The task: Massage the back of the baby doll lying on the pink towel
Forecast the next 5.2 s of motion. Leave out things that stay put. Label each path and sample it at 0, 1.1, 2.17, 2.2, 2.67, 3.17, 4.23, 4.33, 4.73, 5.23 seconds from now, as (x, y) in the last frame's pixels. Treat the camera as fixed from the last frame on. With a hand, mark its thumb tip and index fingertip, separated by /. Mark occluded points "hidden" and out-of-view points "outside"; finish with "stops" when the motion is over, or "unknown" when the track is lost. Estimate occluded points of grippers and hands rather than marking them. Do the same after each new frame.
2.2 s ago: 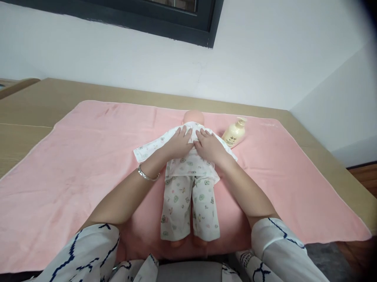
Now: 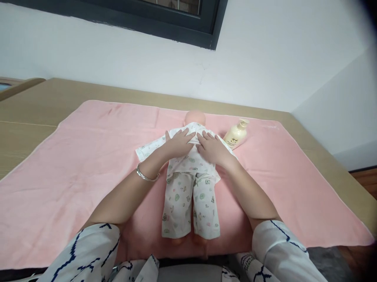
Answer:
left hand: (192, 143)/(195, 132) (192, 147)/(192, 135) (192, 138)/(187, 128) (192, 138)/(187, 128) (193, 138)/(189, 127) (191, 138)/(191, 139) (191, 145)/(192, 134) (191, 141)/(192, 131) (191, 144)/(193, 135) (191, 147)/(192, 137)

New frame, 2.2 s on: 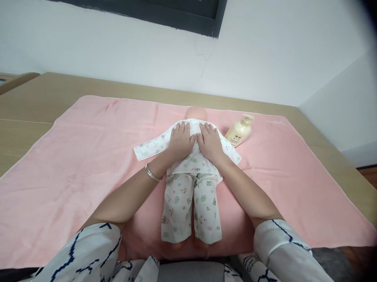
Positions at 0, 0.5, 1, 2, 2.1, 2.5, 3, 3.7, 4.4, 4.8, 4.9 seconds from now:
left hand: (193, 135)/(188, 124) (194, 135)/(190, 124) (192, 136)/(192, 136) (192, 142)/(193, 131) (192, 139)/(193, 128) (192, 142)/(195, 132) (192, 145)/(194, 134) (191, 133)/(192, 125) (190, 134)/(191, 125) (191, 135)/(191, 126) (194, 135)/(194, 127)
right hand: (199, 134)/(200, 124) (199, 136)/(201, 128) (196, 141)/(199, 131) (196, 140)/(197, 129) (196, 137)/(197, 127) (196, 140)/(198, 130) (196, 143)/(198, 131) (198, 133)/(197, 123) stops

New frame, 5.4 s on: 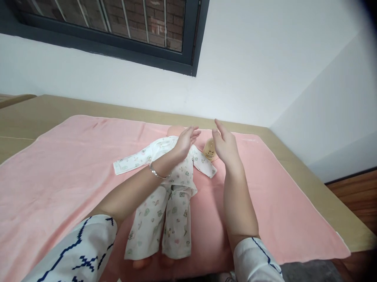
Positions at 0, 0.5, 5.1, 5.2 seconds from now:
left hand: (191, 125)/(198, 125) (196, 119)/(206, 126) (167, 168)/(169, 152) unknown
right hand: (214, 130)/(212, 121) (214, 140)/(210, 135) (133, 203)/(128, 166) (149, 175)/(149, 147)

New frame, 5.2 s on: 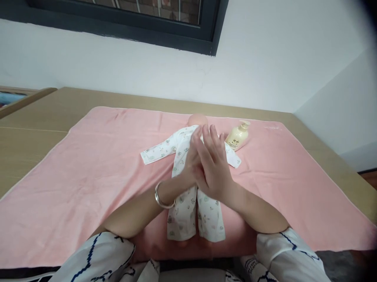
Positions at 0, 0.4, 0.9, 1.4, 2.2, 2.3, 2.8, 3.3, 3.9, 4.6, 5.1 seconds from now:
right hand: (191, 166)/(190, 137) (192, 145)/(188, 137) (193, 144)/(190, 136) (196, 141)/(195, 132) (202, 141)/(203, 134) (202, 144)/(202, 137) (202, 139)/(201, 131) (199, 140)/(200, 131) (200, 140)/(200, 131) (200, 141)/(201, 131) (199, 141)/(198, 131)

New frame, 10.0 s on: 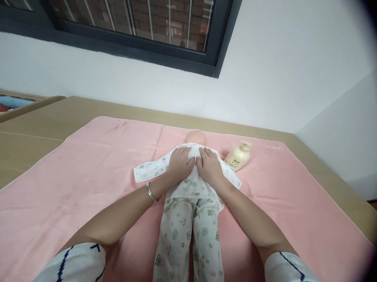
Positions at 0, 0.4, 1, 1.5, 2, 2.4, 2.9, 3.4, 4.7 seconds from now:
left hand: (192, 157)/(191, 150) (192, 157)/(191, 150) (192, 159)/(189, 149) (193, 161)/(191, 151) (191, 164)/(193, 156) (192, 167)/(195, 161) (193, 161)/(190, 151) (193, 161)/(190, 150) (192, 164)/(192, 154)
right hand: (198, 158)/(199, 149) (197, 159)/(199, 149) (198, 161)/(199, 149) (198, 161)/(199, 150) (198, 164)/(197, 154) (198, 166)/(196, 157) (198, 160)/(198, 150) (198, 161)/(198, 150) (197, 164)/(197, 153)

